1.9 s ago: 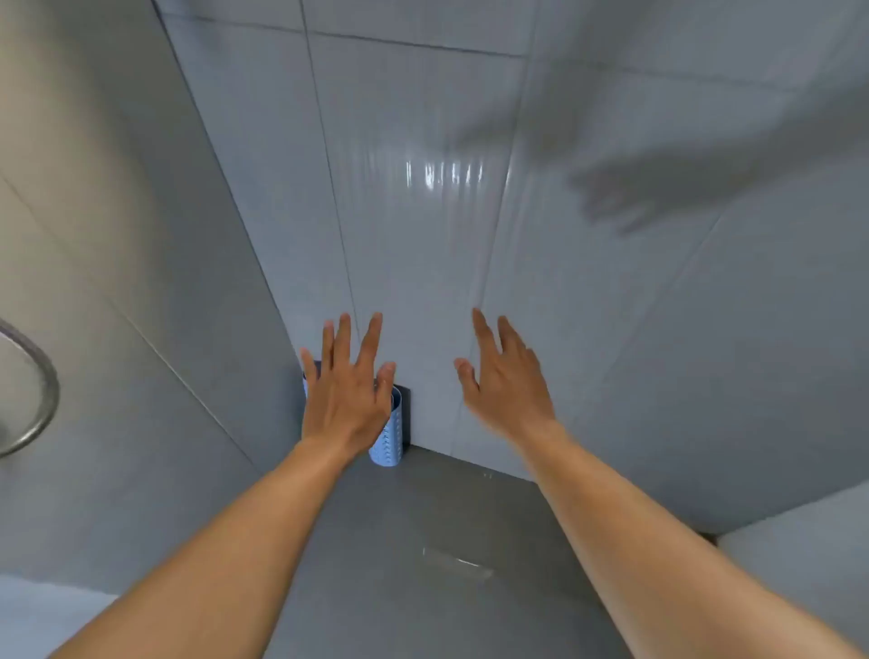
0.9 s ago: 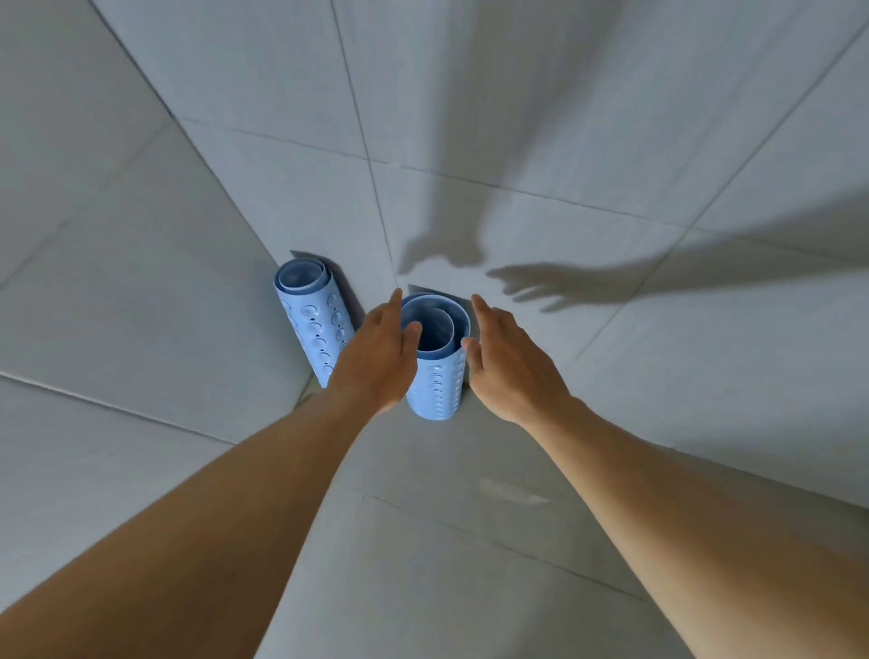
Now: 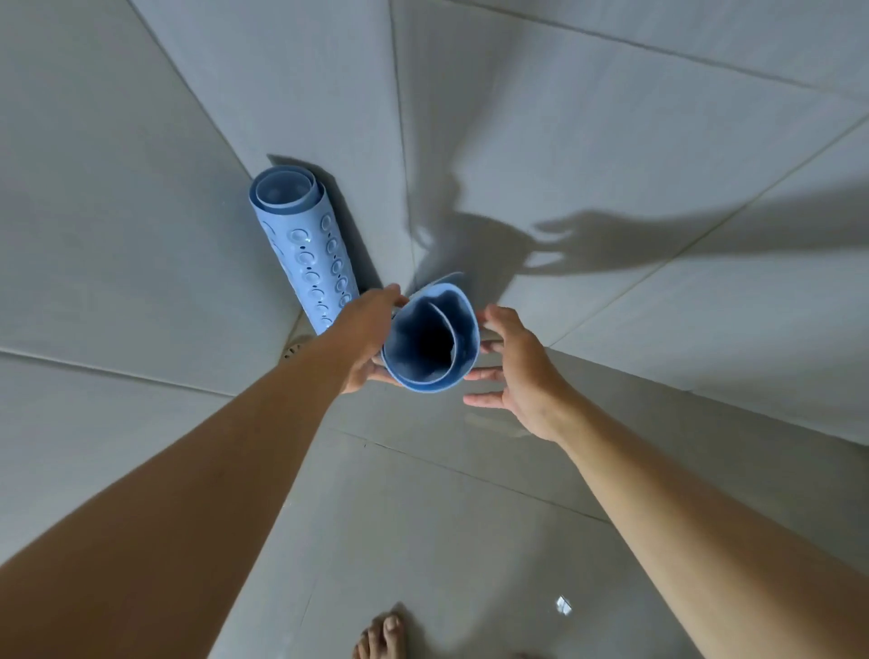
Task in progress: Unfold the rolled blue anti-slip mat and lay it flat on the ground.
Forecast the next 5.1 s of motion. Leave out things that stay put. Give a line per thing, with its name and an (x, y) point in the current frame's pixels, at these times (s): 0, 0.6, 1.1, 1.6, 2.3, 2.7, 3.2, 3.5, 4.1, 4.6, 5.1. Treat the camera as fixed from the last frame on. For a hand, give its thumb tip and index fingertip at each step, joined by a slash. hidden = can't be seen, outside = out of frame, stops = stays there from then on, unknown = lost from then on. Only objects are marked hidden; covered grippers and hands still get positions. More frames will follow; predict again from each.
blue anti-slip mat: (432, 338) (436, 421) (485, 459) (552, 548) (562, 514) (560, 523) (554, 526) (544, 518) (539, 522) (545, 527) (567, 529)
left hand: (402, 297)/(416, 310) (423, 426)/(422, 432) (483, 509)/(471, 483) (559, 647)/(539, 583) (538, 590)/(547, 556) (555, 580)/(542, 533) (553, 570)/(523, 518) (521, 560)/(513, 520) (526, 563)/(519, 522) (532, 564)/(523, 522) (544, 556)/(534, 514)
right hand: (491, 313)/(466, 324) (466, 452)/(456, 444) (542, 547)/(517, 485) outside/(607, 630) (589, 625)/(598, 575) (591, 636)/(588, 566) (586, 590)/(601, 548) (554, 576)/(586, 545) (584, 579)/(615, 546) (597, 591)/(644, 553) (649, 585)/(697, 559)

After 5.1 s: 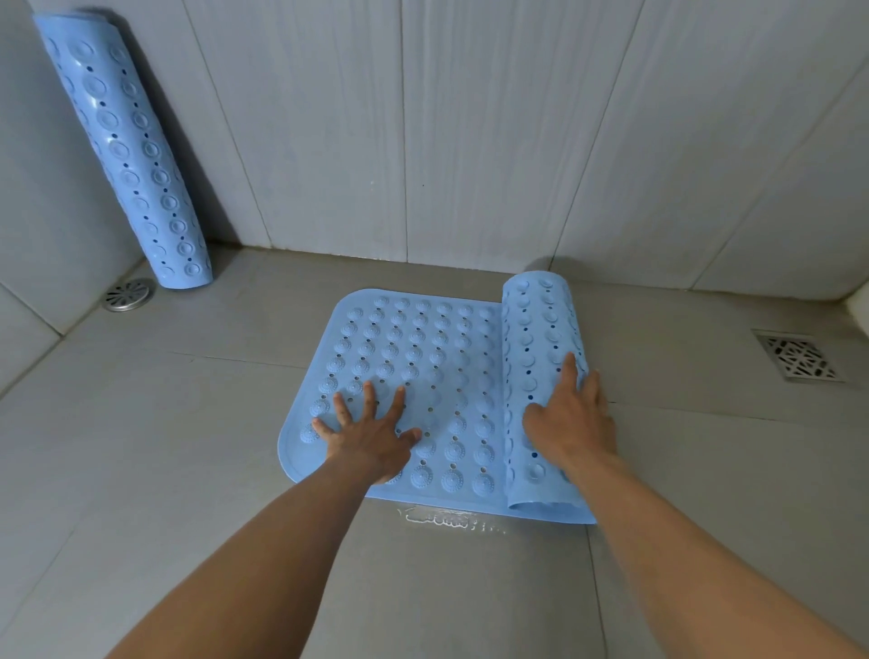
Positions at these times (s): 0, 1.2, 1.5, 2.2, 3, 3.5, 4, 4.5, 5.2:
blue anti-slip mat: (443, 394) (462, 394) (473, 397) (513, 401) (522, 398) stops
left hand: (417, 426)/(400, 383) (553, 434)/(544, 394) (585, 438)/(556, 398) (652, 451)/(622, 406) (644, 453)/(621, 406) (577, 423)/(561, 395) (441, 334)/(425, 309) (420, 322)/(411, 298) (413, 322)/(399, 291)
right hand: (536, 405)/(574, 355) (620, 451)/(623, 395) (658, 450)/(680, 404) (708, 460)/(714, 453) (700, 465)/(697, 428) (663, 440)/(687, 415) (496, 353)/(513, 328) (448, 334)/(456, 305) (441, 329)/(448, 302)

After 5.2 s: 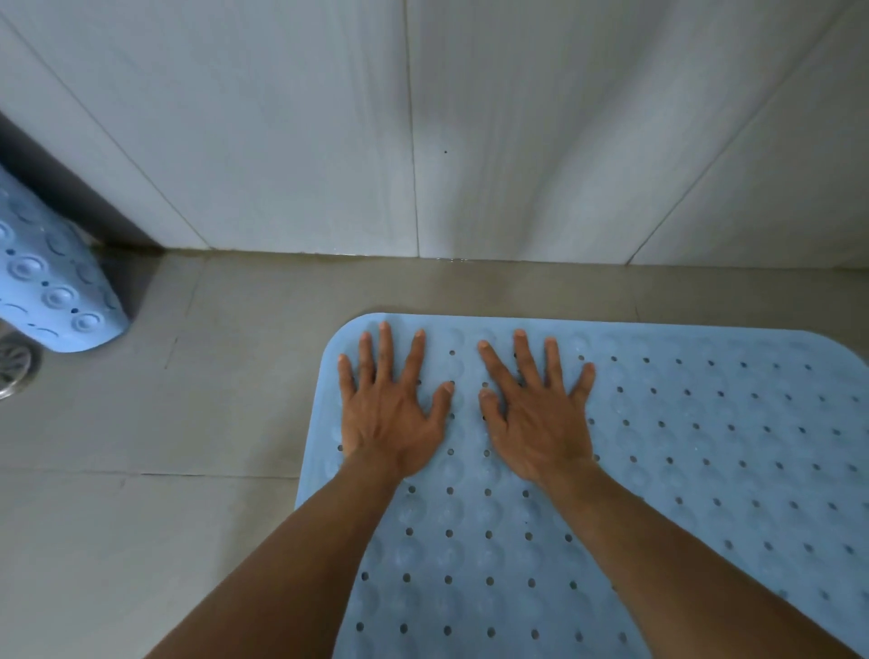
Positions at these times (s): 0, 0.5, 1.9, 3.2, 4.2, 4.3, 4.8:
left hand: (444, 380)/(415, 326) (449, 383)/(419, 329) (717, 395)/(684, 343) (665, 441)/(636, 377) (456, 529)/(416, 459) (455, 530)/(416, 461) (451, 527)/(423, 460)
right hand: (487, 388)/(493, 338) (490, 389)/(492, 341) (757, 402)/(758, 353) (726, 464)/(735, 408) (492, 545)/(529, 465) (492, 544)/(529, 464) (531, 529)/(542, 463)

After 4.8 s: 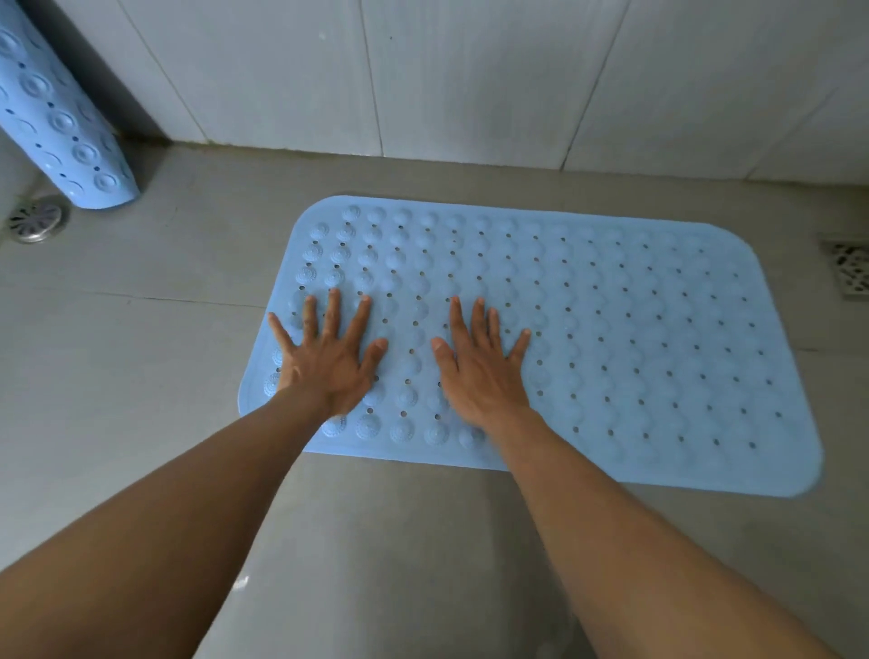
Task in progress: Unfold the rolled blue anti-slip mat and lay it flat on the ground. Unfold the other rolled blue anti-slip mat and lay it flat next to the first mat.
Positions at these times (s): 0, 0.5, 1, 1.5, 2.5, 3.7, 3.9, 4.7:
blue anti-slip mat: (57, 116) (57, 116) (57, 116) (57, 116) (57, 116) (57, 116) (57, 116) outside
left hand: (379, 337)/(363, 291) (609, 362)/(603, 314) (642, 370)/(613, 316) (648, 370)/(601, 310) (369, 225)/(315, 137) outside outside outside
right hand: (440, 339)/(458, 299) (663, 362)/(680, 325) (676, 374)/(704, 334) (686, 374)/(710, 332) (492, 202)/(515, 124) outside outside outside

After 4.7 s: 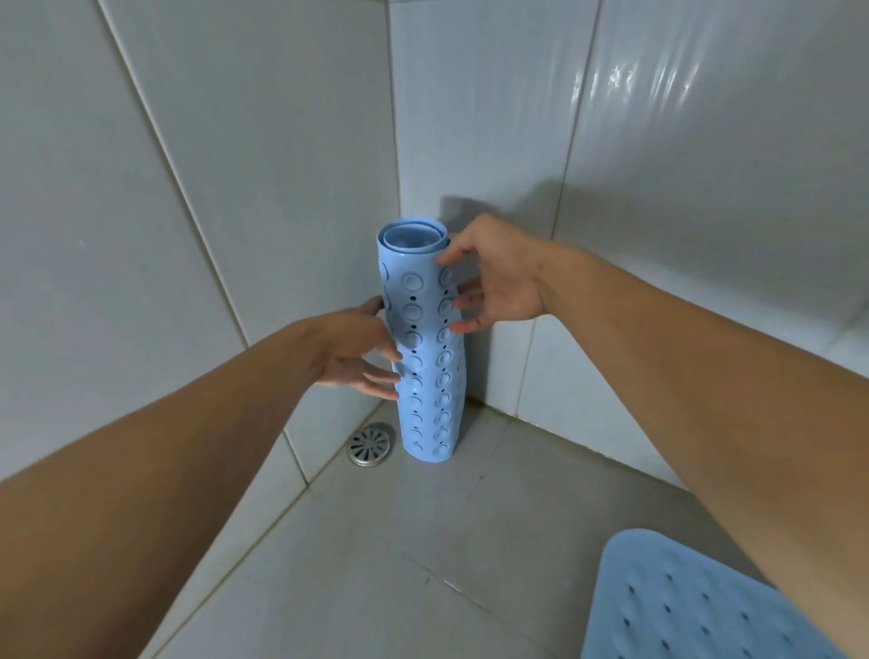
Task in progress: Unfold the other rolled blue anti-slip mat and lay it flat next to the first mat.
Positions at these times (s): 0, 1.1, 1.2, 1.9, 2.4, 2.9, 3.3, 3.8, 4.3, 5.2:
blue anti-slip mat: (424, 340) (460, 484) (475, 496) outside outside outside hidden hidden hidden hidden
left hand: (398, 363)/(410, 309) (392, 482)/(416, 457) (411, 458)/(434, 465) outside unknown
right hand: (441, 271)/(426, 268) (461, 506)/(427, 465) (476, 535)/(432, 469) outside unknown

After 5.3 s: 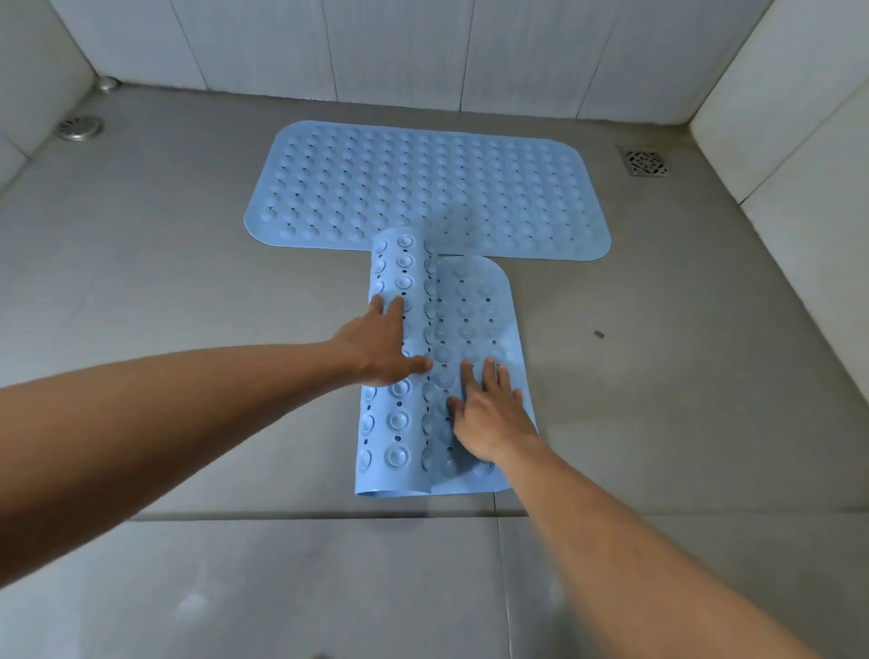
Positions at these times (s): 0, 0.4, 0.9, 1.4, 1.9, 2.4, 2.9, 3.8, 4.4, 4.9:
blue anti-slip mat: (432, 364) (445, 363) (452, 370) (454, 370) (449, 367) (450, 364) (440, 361) (426, 363) (437, 369) (431, 370)
left hand: (432, 354)/(397, 297) (429, 348)/(404, 298) (416, 354)/(406, 300) (419, 360)/(398, 299) (388, 353)/(355, 300) (356, 358)/(339, 298) (356, 362)/(321, 297) (286, 354)/(288, 304) (286, 367)/(287, 318) (243, 392)/(238, 342)
right hand: (453, 394)/(469, 358) (461, 391)/(476, 353) (485, 399)/(517, 358) (476, 390)/(488, 354) (448, 387)/(471, 348) (438, 383)/(461, 344) (450, 379)/(483, 342) (410, 375)/(422, 333) (396, 374)/(426, 337) (401, 375)/(429, 337)

